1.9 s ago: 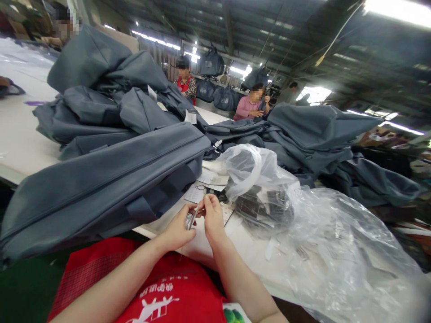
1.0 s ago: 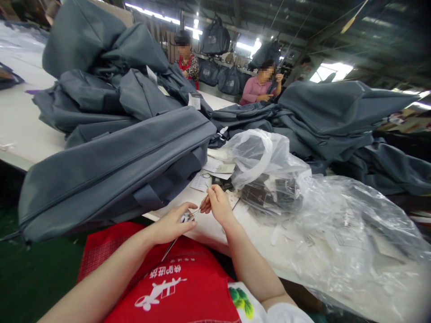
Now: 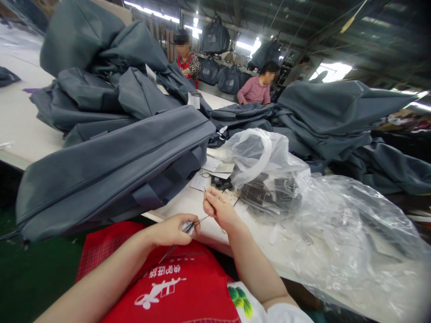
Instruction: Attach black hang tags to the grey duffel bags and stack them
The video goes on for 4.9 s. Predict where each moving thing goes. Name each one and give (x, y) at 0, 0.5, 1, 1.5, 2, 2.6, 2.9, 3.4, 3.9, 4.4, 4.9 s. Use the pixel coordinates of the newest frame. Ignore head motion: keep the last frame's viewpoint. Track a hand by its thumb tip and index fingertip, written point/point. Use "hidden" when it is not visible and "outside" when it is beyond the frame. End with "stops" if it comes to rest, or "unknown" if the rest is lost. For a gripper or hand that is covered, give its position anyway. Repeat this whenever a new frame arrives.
grey duffel bag: (120, 170) (120, 170) (120, 170) (127, 164) (99, 155) (107, 164) (112, 168) (127, 165) (130, 166) (122, 167) (114, 169)
black and white hang tags with string: (172, 248) (181, 251) (129, 272) (88, 264) (67, 228) (79, 204) (83, 196) (90, 183) (104, 184) (128, 181) (133, 182)
small silvery white packet: (188, 227) (162, 235) (130, 245) (69, 237) (13, 198) (78, 189) hidden hidden hidden hidden hidden
left hand: (189, 242)/(200, 235) (198, 229)/(201, 233) (149, 241)/(155, 239) (101, 223)/(104, 219) (55, 184)/(63, 179) (92, 180)/(94, 176) (113, 173)/(101, 143) (91, 144)/(103, 148) (90, 155)/(99, 152) (104, 155)/(116, 153) (98, 161)/(117, 163)
right hand: (206, 193)/(206, 199) (211, 191)/(211, 196) (181, 193)/(181, 200) (151, 185)/(148, 184) (87, 195)/(88, 178) (114, 147)/(108, 153) (122, 132)/(122, 133) (133, 175)/(133, 175) (134, 198)/(120, 184) (95, 233)/(89, 205) (117, 215)/(118, 196)

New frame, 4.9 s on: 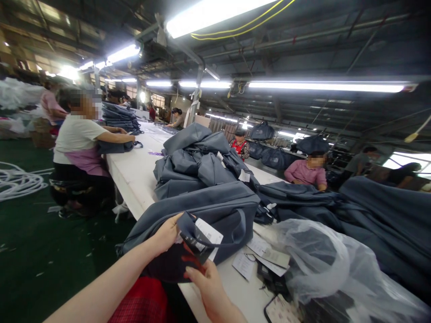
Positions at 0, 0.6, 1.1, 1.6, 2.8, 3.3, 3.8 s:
grey duffel bag: (194, 224) (195, 223) (194, 223) (199, 227) (195, 229) (212, 221) (211, 138)
black and white hang tags with string: (201, 240) (200, 249) (195, 253) (195, 268) (193, 262) hidden hidden
left hand: (192, 217)/(196, 220) (190, 226)/(195, 226) (187, 230)/(196, 227) (179, 198)/(179, 205) (164, 219)/(162, 216) unknown
right hand: (185, 270)/(185, 248) (203, 250)/(201, 245) (194, 256)/(194, 248) (196, 268)/(196, 266) (211, 254)/(208, 259) (239, 240)/(238, 232) (204, 205)/(201, 198)

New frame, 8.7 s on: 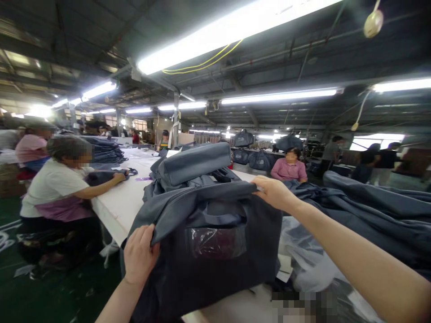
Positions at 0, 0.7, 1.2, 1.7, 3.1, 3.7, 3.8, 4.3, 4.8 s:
grey duffel bag: (205, 247) (214, 249) (218, 252) (216, 253) (213, 267) (201, 261) (199, 262) (200, 261) (205, 256)
small silvery white packet: hidden (234, 216) (234, 218) (234, 217) (232, 219) (242, 214) (239, 218) (243, 215) (256, 211)
left hand: (156, 236)/(157, 228) (201, 234)/(198, 222) (220, 221)/(217, 220) (221, 223)/(217, 225) (216, 224)/(214, 218) (138, 270)/(134, 270) (135, 275)/(132, 278) (166, 268)/(171, 257) (196, 273)/(189, 245)
right hand: (253, 192)/(249, 188) (226, 219)/(223, 202) (226, 219)/(223, 213) (227, 222)/(222, 218) (234, 222)/(235, 218) (238, 214)/(239, 216) (236, 215)/(238, 217) (239, 214)/(240, 215) (250, 209)/(252, 211)

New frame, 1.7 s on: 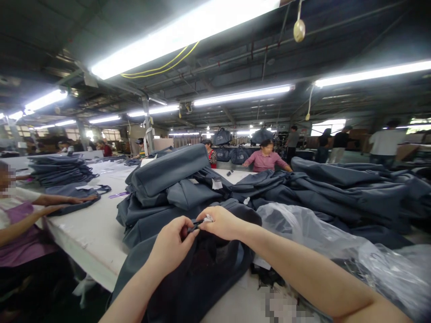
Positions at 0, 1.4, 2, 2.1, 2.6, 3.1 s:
grey duffel bag: (192, 262) (189, 278) (180, 273) (177, 275) (177, 274) (184, 267)
small silvery white packet: (208, 219) (206, 222) (217, 214) (215, 219) (218, 215) (230, 208)
left hand: (195, 228)/(191, 232) (188, 231)/(187, 225) (105, 307)/(103, 307) (103, 312)/(101, 317) (137, 294)/(143, 280) (174, 289)/(165, 259)
right hand: (201, 226)/(197, 222) (208, 224)/(209, 220) (213, 215)/(215, 216) (212, 216)/(214, 217) (214, 215)/(216, 215) (225, 207)/(227, 209)

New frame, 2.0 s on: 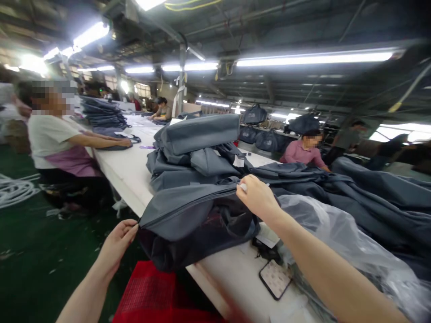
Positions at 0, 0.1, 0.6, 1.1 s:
small silvery white packet: (243, 187) (239, 190) (244, 188) (258, 186)
left hand: (141, 224)/(138, 223) (139, 226)/(137, 228) (165, 224)/(170, 217) (193, 232)/(188, 208)
right hand: (239, 186)/(240, 188) (237, 187)/(238, 189) (240, 187)/(241, 188) (252, 183)/(253, 186)

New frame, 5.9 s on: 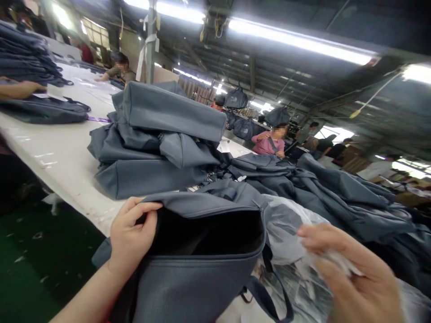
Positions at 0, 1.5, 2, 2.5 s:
grey duffel bag: (195, 256) (194, 269) (237, 207) (194, 223)
left hand: (155, 209)/(160, 206) (159, 210)/(153, 205) (226, 299)/(260, 295) (209, 234)/(217, 205)

